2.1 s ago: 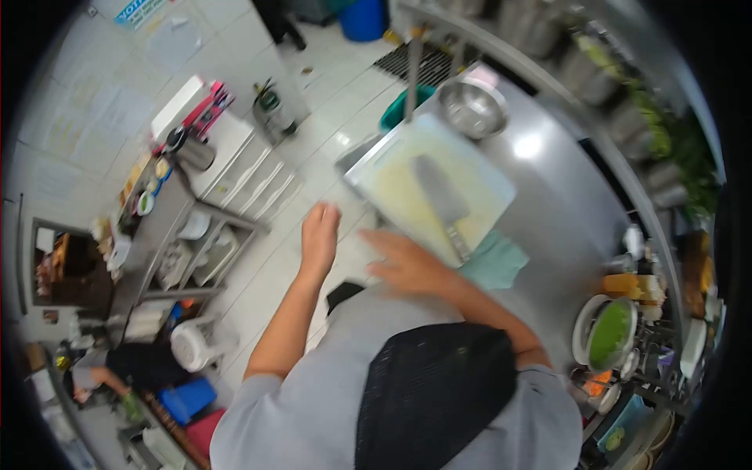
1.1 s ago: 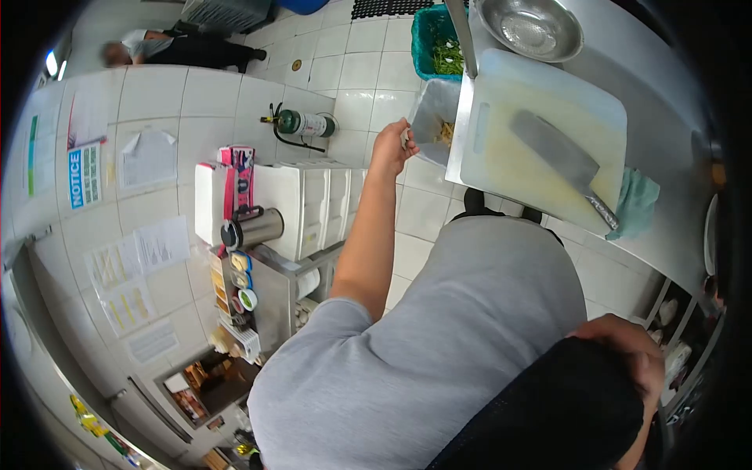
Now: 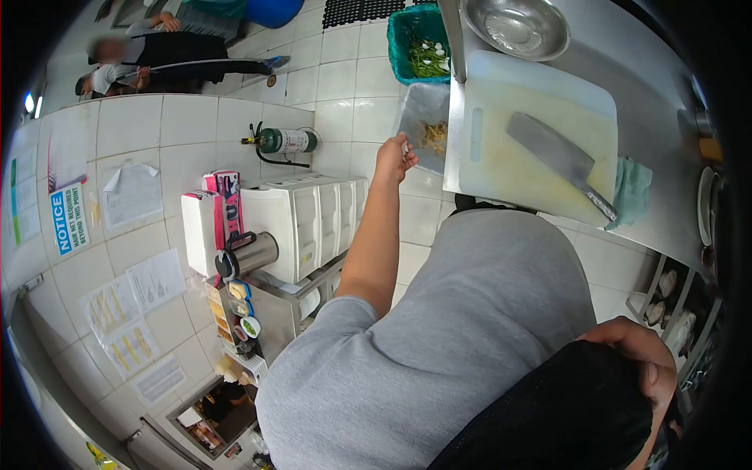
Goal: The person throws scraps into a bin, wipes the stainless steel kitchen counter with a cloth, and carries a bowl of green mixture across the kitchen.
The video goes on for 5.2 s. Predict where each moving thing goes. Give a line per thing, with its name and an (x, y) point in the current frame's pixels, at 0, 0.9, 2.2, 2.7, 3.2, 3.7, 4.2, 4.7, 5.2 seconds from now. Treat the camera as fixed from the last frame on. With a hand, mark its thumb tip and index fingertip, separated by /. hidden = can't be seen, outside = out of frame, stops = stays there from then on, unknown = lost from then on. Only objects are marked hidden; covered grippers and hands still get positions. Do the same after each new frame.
small wad of white scraps: (405, 147) (417, 145) (439, 136) (439, 136) hidden hidden hidden hidden hidden
left hand: (403, 131)/(407, 135) (396, 118)/(407, 130) (383, 124)/(406, 127) (424, 108)/(429, 115) (561, 243)/(563, 224) (622, 307)/(624, 287) (640, 342)/(643, 323) (671, 321)/(672, 307) (697, 283)/(695, 267)
right hand: (658, 369)/(587, 333) (665, 363)/(594, 333) (665, 369)/(601, 333) (659, 374)/(597, 338) (636, 415)/(592, 375) (640, 448)/(622, 419) (645, 455)/(631, 432) unknown

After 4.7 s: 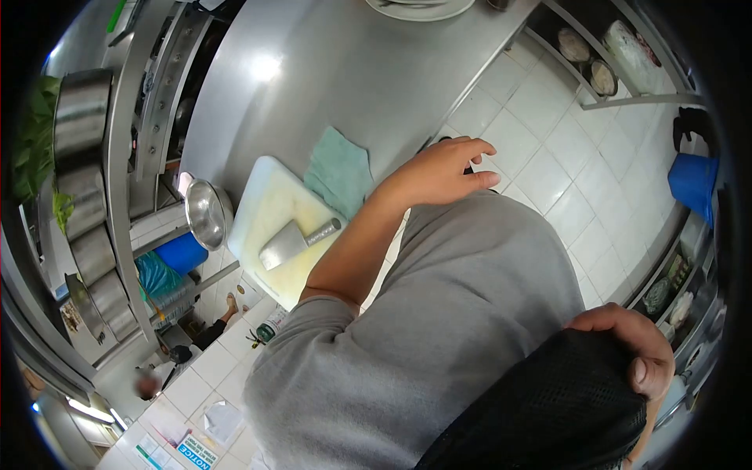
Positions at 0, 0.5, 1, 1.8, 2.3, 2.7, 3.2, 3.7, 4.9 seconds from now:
left hand: (494, 176)/(490, 151) (455, 90)/(446, 75) (445, 174)/(440, 130) (518, 158)/(487, 109) (490, 166)/(461, 118) (470, 170)/(446, 119) (461, 178)/(443, 118) (482, 183)/(457, 120) (483, 170)/(464, 109)
right hand: (645, 367)/(578, 322) (702, 143)/(595, 155) unknown

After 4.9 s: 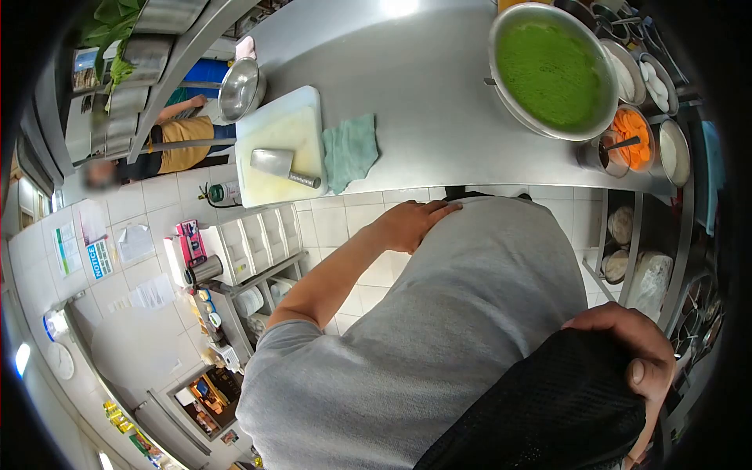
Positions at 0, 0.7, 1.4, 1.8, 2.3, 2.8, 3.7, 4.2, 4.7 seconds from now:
right hand: (639, 368)/(578, 316) (608, 344)/(545, 303) (609, 313)/(560, 304) (615, 336)/(570, 319) (612, 350)/(568, 327) (610, 348)/(566, 328) (613, 351)/(569, 329) stops

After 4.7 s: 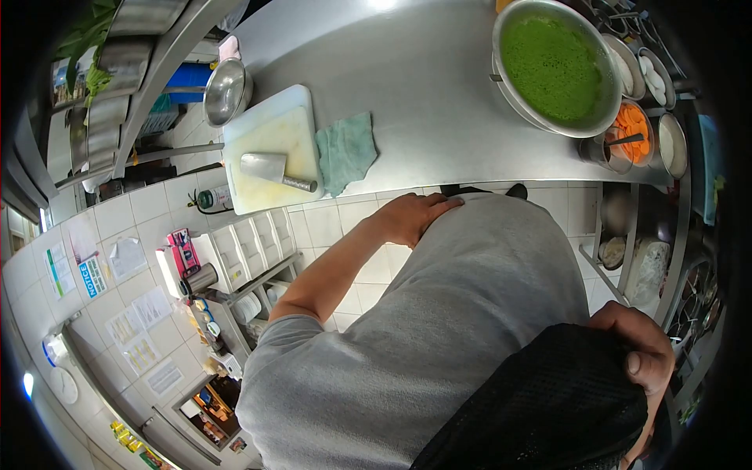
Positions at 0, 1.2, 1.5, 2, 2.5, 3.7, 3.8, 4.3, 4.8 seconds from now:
left hand: (428, 248)/(460, 198) (430, 244)/(462, 198) (430, 242)/(459, 202) (416, 245)/(437, 211) (385, 252)/(399, 216) (423, 298)/(414, 295) stops
right hand: (636, 358)/(590, 332) (628, 347)/(579, 320) (611, 325)/(566, 320) (536, 202)/(531, 211) (509, 240)/(515, 235) (559, 432)/(539, 418) (557, 434)/(542, 418) (567, 456)/(556, 431) (568, 466)/(556, 435)

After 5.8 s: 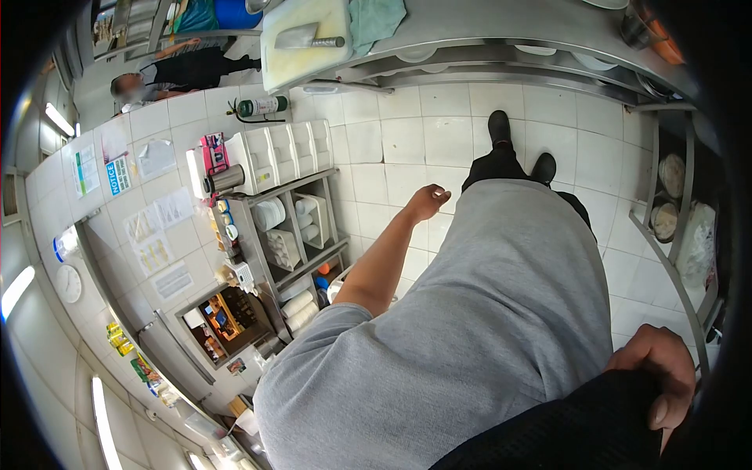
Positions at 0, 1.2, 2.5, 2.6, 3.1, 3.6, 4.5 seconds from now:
light green cloth: (376, 20) (376, 20) (376, 20) (376, 20) (376, 20) outside outside
left hand: (450, 191)/(442, 192) (453, 185)/(445, 184) (446, 201)/(450, 193) (436, 196)/(438, 193) (385, 187)/(389, 191) (374, 177)/(380, 182) (366, 153)/(370, 159)
right hand: (659, 409)/(629, 364) (652, 346)/(610, 326) (529, 162)/(526, 158) (513, 152)/(509, 146) (360, 47)/(357, 33) outside outside

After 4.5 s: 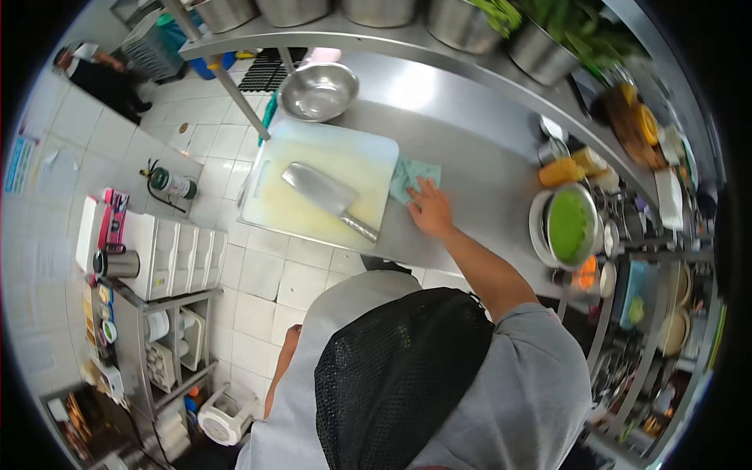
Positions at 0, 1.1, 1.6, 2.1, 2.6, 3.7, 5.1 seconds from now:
light green cloth: (414, 180) (411, 219) (409, 219) (408, 219) (410, 218) hidden (408, 220)
left hand: (306, 317)/(305, 321) (406, 400)/(457, 351) (423, 396)/(468, 354) (418, 397)/(465, 354) (419, 394)/(460, 357) (421, 397)/(463, 359) (427, 397)/(467, 362)
right hand: (414, 199)/(412, 185) (416, 254)/(408, 226) stops

